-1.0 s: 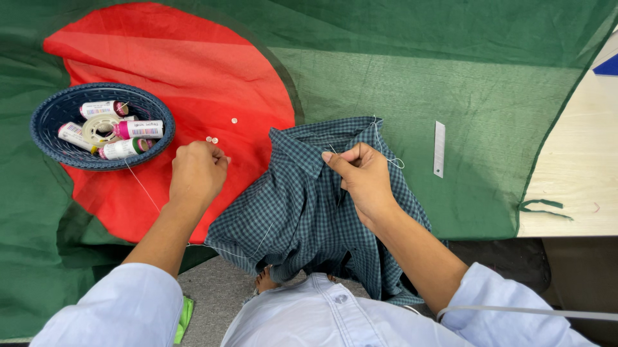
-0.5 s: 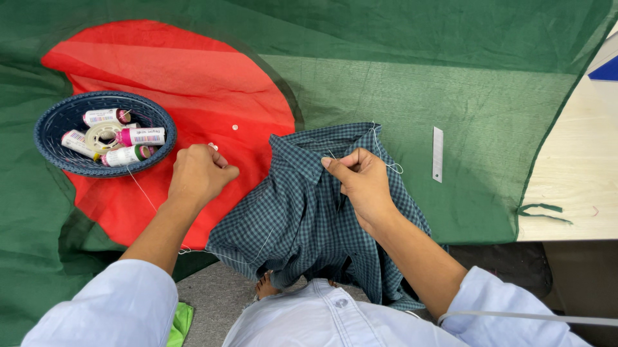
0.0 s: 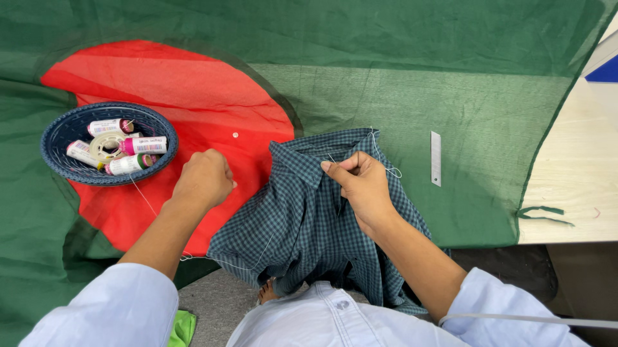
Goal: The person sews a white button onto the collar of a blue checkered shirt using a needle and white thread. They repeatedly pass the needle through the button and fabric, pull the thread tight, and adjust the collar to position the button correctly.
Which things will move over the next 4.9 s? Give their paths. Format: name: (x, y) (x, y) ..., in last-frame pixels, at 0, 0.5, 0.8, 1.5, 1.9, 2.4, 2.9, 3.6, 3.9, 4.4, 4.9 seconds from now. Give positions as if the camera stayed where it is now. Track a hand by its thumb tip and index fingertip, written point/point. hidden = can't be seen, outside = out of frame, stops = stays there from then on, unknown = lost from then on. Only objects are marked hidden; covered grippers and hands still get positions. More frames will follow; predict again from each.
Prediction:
blue checkered shirt: (314, 216) (314, 216) (314, 216) (314, 216) (314, 216) (314, 216) (350, 219) (357, 213) (353, 215) (351, 214) (337, 213)
needle with white thread: (331, 158) (330, 157) (329, 158) (396, 128) (404, 117) (415, 128) (454, 118) (472, 122) (385, 151) (388, 142) (381, 150)
small white button: hidden hidden hidden hidden (387, 133) (410, 131) (431, 128) (463, 126) (378, 161) (375, 153) (364, 152)
left hand: (230, 183)/(225, 181) (274, 165)/(269, 162) (316, 171)/(312, 172) (324, 125)/(325, 121) (378, 135)/(382, 131) (387, 146)/(393, 143) (377, 142)/(374, 123) (358, 147)/(362, 163) (359, 132)/(369, 152) (355, 142)/(361, 151) (308, 151)/(320, 133)
right hand: (326, 164)/(342, 170) (325, 163)/(341, 168) (325, 164)/(340, 171) (392, 140)/(387, 143) (399, 132)/(390, 133) (410, 140)/(406, 142) (446, 131)/(445, 130) (481, 128)/(484, 127) (391, 157)/(390, 157) (385, 151)/(385, 151) (374, 150)/(374, 150)

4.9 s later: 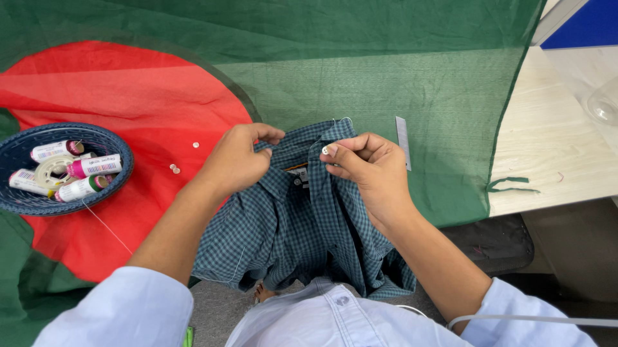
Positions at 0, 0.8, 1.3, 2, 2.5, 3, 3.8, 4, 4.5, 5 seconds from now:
blue checkered shirt: (309, 212) (312, 214) (311, 207) (321, 198) (316, 208) (299, 219) (296, 215) (302, 215) stops
needle with white thread: (342, 146) (333, 159) (337, 168) (353, 172) (351, 168) (343, 173) (333, 184) (332, 191) (331, 194) (330, 196)
small white button: (325, 150) (339, 160) (341, 178) (344, 183) (349, 180) (337, 182) (328, 197) (327, 205) (326, 208) (329, 211)
left hand: (272, 153)/(283, 135) (295, 172)/(291, 159) (319, 186)/(318, 206) (329, 163)/(338, 175) (303, 212)/(303, 177) (298, 170)/(283, 173) (296, 156)/(298, 158) (290, 153)/(295, 160) (307, 175)/(306, 165) (300, 157)/(302, 154)
right hand: (335, 148)/(335, 147) (348, 155)/(348, 158) (352, 174)/(350, 175) (352, 182)/(354, 180) (354, 180)/(356, 178) (342, 181)/(344, 179) (338, 196)/(339, 193) (335, 203)/(335, 200) (335, 207)/(335, 204) (337, 210)/(337, 208)

